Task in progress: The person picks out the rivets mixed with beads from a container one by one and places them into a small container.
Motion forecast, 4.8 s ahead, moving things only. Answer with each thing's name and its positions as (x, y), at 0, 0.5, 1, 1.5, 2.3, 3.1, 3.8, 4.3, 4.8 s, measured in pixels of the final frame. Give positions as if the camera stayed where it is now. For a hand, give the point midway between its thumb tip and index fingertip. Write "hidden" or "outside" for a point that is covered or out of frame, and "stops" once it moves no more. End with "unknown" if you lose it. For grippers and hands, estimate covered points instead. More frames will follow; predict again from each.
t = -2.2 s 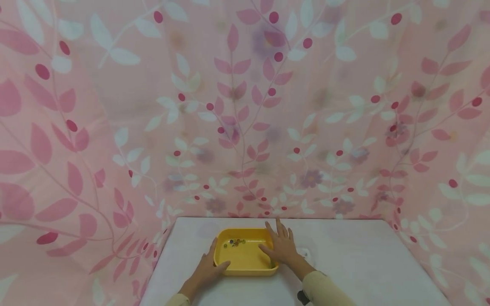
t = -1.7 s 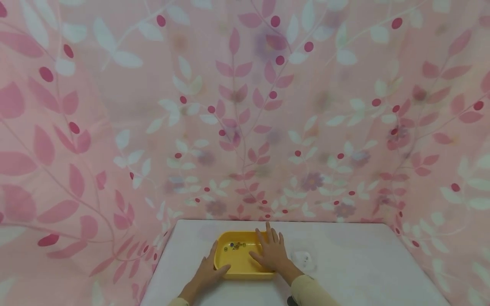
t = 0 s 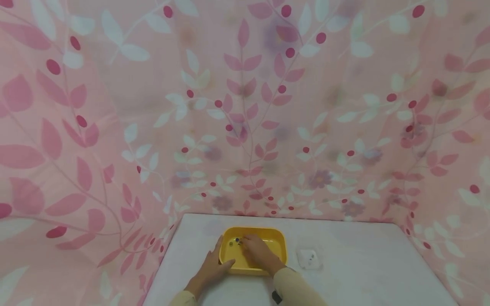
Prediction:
small metal rivet: hidden hidden hidden (241, 248) (245, 253) (247, 250) (250, 247) (259, 246) (267, 243)
right hand: (239, 247) (235, 248) (237, 252) (239, 254) (242, 258) (244, 255) (248, 250) (256, 249) (264, 245)

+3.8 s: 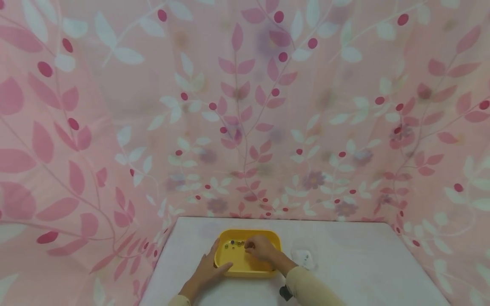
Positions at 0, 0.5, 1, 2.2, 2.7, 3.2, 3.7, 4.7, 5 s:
small metal rivet: (246, 249) (254, 248) (262, 244) (289, 237) (296, 240) (303, 243) (305, 248) stops
right hand: (244, 252) (252, 250) (260, 246) (287, 238) (296, 241) (302, 245) (304, 248) stops

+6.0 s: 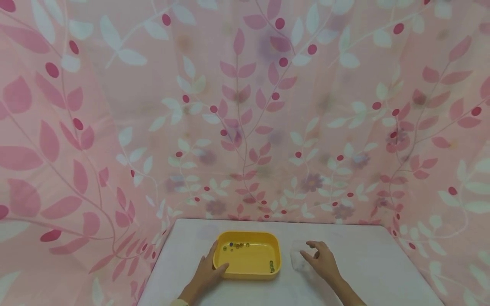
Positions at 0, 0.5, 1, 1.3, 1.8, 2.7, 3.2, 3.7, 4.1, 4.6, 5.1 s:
right hand: (302, 249) (288, 243) (277, 241) (272, 242) (270, 243) (257, 243) (241, 245) (234, 251) (233, 250) (228, 252) (229, 257)

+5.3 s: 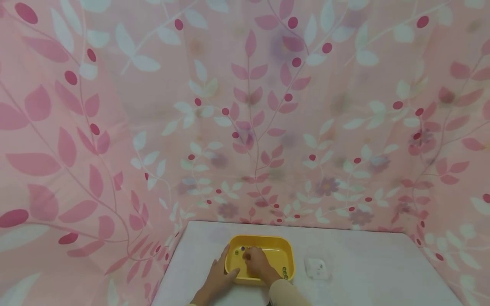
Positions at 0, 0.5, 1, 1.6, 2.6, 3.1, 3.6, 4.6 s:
small metal rivet: (244, 258) (246, 260) (248, 262) (244, 262) (257, 252) (276, 249) (295, 248) hidden
right hand: (243, 262) (245, 263) (246, 267) (241, 263) (256, 253) (274, 250) (294, 248) unknown

